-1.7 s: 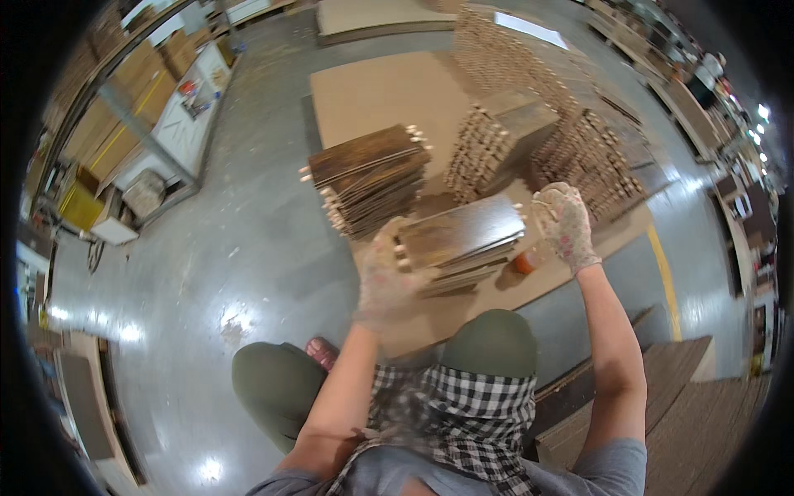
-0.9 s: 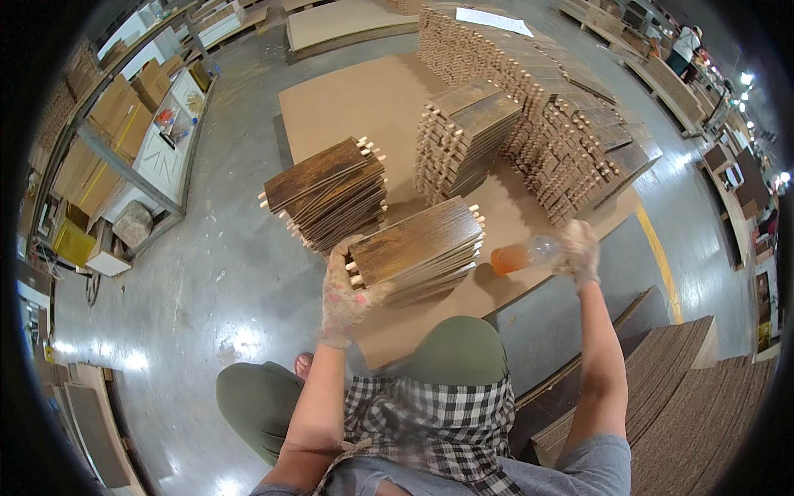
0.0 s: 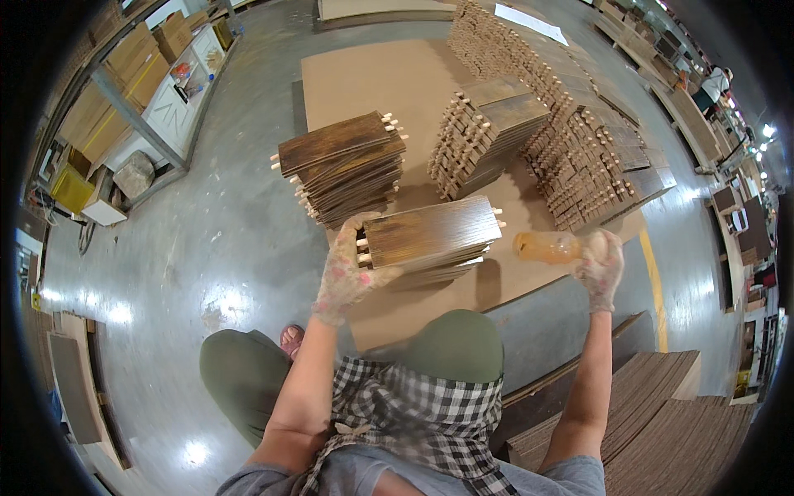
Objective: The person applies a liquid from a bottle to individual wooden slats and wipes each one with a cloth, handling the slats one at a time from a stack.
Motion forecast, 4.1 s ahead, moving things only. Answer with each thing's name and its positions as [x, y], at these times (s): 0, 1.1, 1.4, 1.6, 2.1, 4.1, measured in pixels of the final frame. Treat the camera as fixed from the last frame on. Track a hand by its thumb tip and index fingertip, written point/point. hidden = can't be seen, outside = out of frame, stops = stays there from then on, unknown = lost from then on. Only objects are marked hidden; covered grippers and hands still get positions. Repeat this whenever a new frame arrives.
clear plastic bottle of amber liquid: [550, 248] [530, 256] stops
stained beige cloth: [588, 258] [402, 242] [402, 243] [478, 202] [487, 181] [423, 217]
left hand: [404, 270]/[378, 217] [422, 261]/[395, 213] [420, 263]/[392, 210] [423, 263]/[397, 210] [415, 266]/[390, 209] [415, 257]/[357, 188]
right hand: [579, 247]/[588, 236] [396, 246]/[390, 237] [398, 252]/[389, 239] [471, 197]/[473, 194] [496, 191]/[500, 184] [408, 223]/[411, 196]

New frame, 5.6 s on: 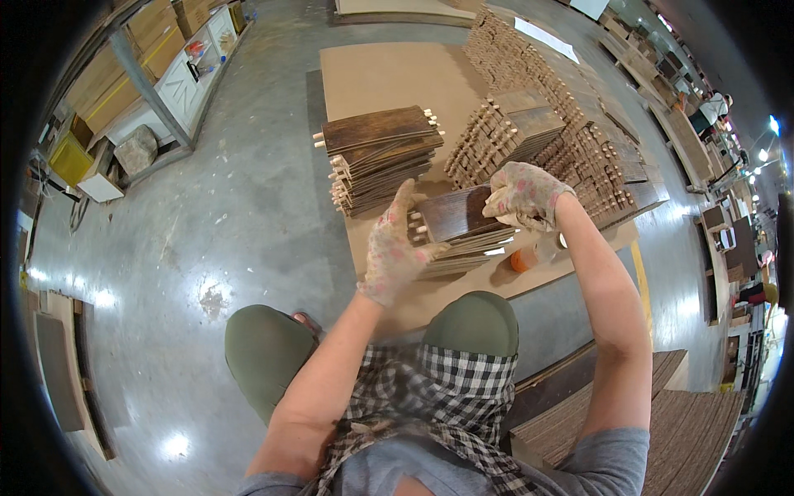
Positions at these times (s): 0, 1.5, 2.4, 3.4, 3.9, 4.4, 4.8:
stained beige cloth: [515, 211] [455, 199] [510, 202] [509, 272] [513, 273] [510, 276] [518, 271]
dark wooden slat with pegs: [464, 212] [458, 212] [458, 207] [380, 121] stops
left hand: [445, 247]/[411, 179] [440, 245]/[399, 178] [439, 238]/[433, 187] [352, 164]/[344, 109] [444, 185]/[443, 105] outside outside
right hand: [493, 218]/[498, 210] [444, 206]/[442, 189] [518, 191]/[510, 175] [513, 266]/[512, 249] [526, 269]/[521, 254] [525, 272]/[519, 256] [533, 265]/[528, 251]

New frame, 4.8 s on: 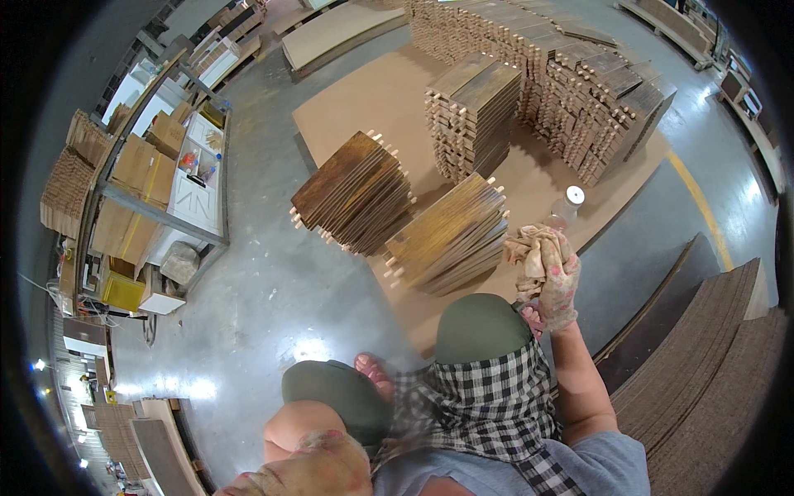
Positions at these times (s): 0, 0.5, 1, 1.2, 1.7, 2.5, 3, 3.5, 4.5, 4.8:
stained beige cloth: [528, 255] [546, 261] [526, 273] [509, 271] [510, 289] [556, 266] [454, 259] [469, 250] [494, 233] [527, 202]
golden-brown wooden slat with pegs: [443, 222] [443, 222] [443, 222] [443, 222] [443, 222] [443, 222] [452, 260] [456, 262] [453, 261] [458, 255]
stack of golden-brown slats: [453, 247] [453, 247] [447, 248] [443, 250] [451, 264] [449, 287] stops
left hand: outside outside [373, 272]/[378, 268] [406, 284]/[412, 283] [430, 307]/[440, 305] [372, 303]/[355, 273] [451, 299]/[413, 257] [464, 293]/[421, 255] [462, 302]/[419, 262] [460, 300]/[418, 264]
right hand: [542, 243]/[534, 228] [560, 248]/[550, 237] [526, 258]/[523, 246] [501, 253]/[498, 238] [504, 267]/[497, 254] [564, 242]/[557, 238] [451, 267]/[442, 260] [461, 259]/[451, 248] [493, 215]/[483, 202] [516, 202]/[508, 190]

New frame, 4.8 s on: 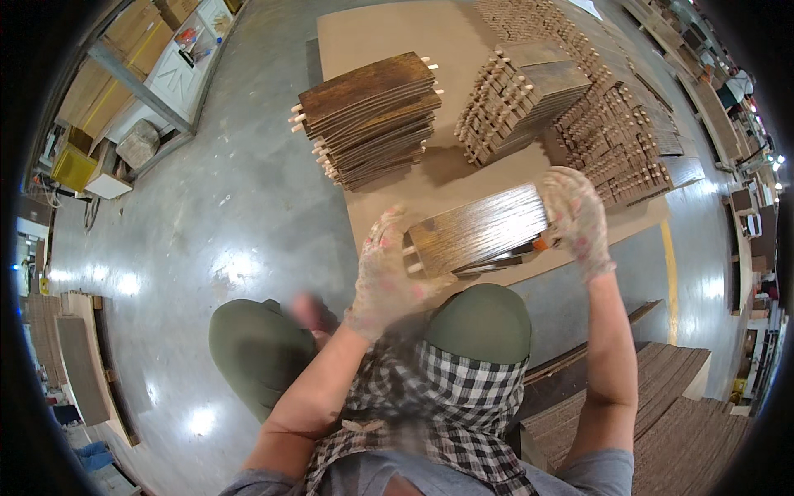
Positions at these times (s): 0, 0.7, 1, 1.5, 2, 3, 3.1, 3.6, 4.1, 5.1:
stained beige cloth: [553, 205] [472, 233] [469, 230] [452, 226] [445, 221] [497, 226] [487, 226] [481, 222] [476, 221] [452, 213]
golden-brown wooden slat with pegs: [478, 231] [469, 237] [464, 241] [466, 238] [472, 235] [458, 234] [457, 234] [465, 241] stops
left hand: [454, 279]/[418, 222] [455, 278]/[421, 219] [459, 277]/[423, 218] [450, 274]/[424, 218] [445, 279]/[416, 217] [433, 248]/[411, 203] [434, 250]/[413, 204] [446, 246]/[426, 209] [446, 247]/[426, 208] [456, 249]/[422, 198]
right hand: [542, 200]/[538, 184] [481, 257]/[456, 234] [479, 255]/[453, 233] [467, 248]/[444, 230] [443, 233]/[441, 212] [486, 225]/[494, 211] [479, 230]/[488, 216] [451, 225]/[467, 211] [447, 226]/[470, 207] [422, 215]/[436, 193]

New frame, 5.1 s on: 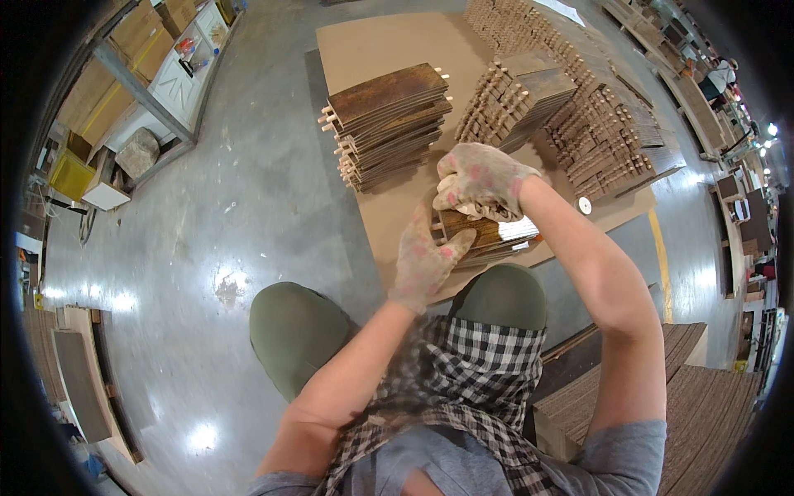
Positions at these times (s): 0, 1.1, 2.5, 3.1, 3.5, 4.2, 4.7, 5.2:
stained beige cloth: [469, 202] [579, 203] [444, 218] [552, 214] [553, 238] [541, 262] [539, 257] [542, 265]
dark wooden slat with pegs: [385, 92] [385, 92] [385, 92] [385, 92] [385, 92] [385, 92] [388, 85] [402, 211]
golden-brown wooden slat with pegs: [484, 227] [483, 222] [489, 212] [499, 218] [436, 151] [406, 214] [415, 199] hidden
left hand: [475, 232]/[441, 190] [462, 268]/[438, 200] [461, 256]/[411, 188] [465, 252]/[464, 177] [409, 198]/[407, 136] [390, 241]/[397, 219] [366, 121]/[362, 74] [384, 244]/[392, 208]
right hand: [444, 204]/[454, 186] [563, 195]/[573, 165] [439, 229]/[435, 191] [553, 200]/[551, 187] [561, 229]/[561, 216] [547, 248]/[549, 236] stops

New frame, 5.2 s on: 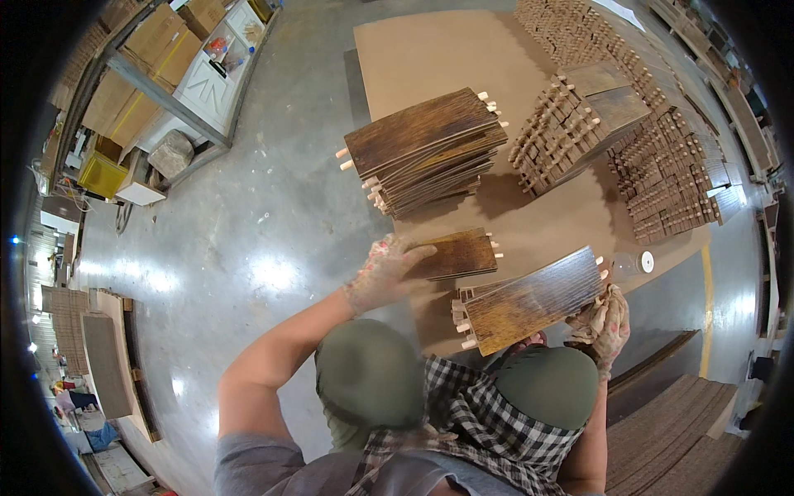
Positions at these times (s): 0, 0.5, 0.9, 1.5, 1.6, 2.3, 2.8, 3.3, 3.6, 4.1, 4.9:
stained beige cloth: [592, 321] [596, 328] [633, 306] [630, 310] [630, 312] [611, 325] [603, 326] [599, 321] stops
dark wooden slat with pegs: [444, 254] [453, 249] [451, 249] [451, 249] [451, 249] [445, 217] stops
stack of dark stained slats: [424, 156] [424, 156] [424, 156] [423, 132] [419, 125] [417, 121] [412, 117] [406, 116] [402, 112] [393, 111] [405, 105]
left hand: [421, 285]/[433, 246] [431, 276]/[441, 239] [439, 213]/[446, 211] [428, 178]/[435, 172] [428, 172]/[436, 169] [424, 246]/[437, 207] [422, 158]/[431, 170] [434, 154]/[442, 173] [435, 147]/[443, 165] [423, 183]/[421, 183] [435, 171]/[431, 173]
right hand: [598, 306]/[610, 288] [603, 305]/[610, 292] [656, 294]/[655, 276] [654, 299]/[651, 284] [652, 299]/[651, 286] [621, 313]/[628, 299] [615, 311]/[620, 298] [613, 310]/[617, 296] [612, 314]/[619, 298] [609, 314]/[615, 296] [605, 309]/[609, 298]

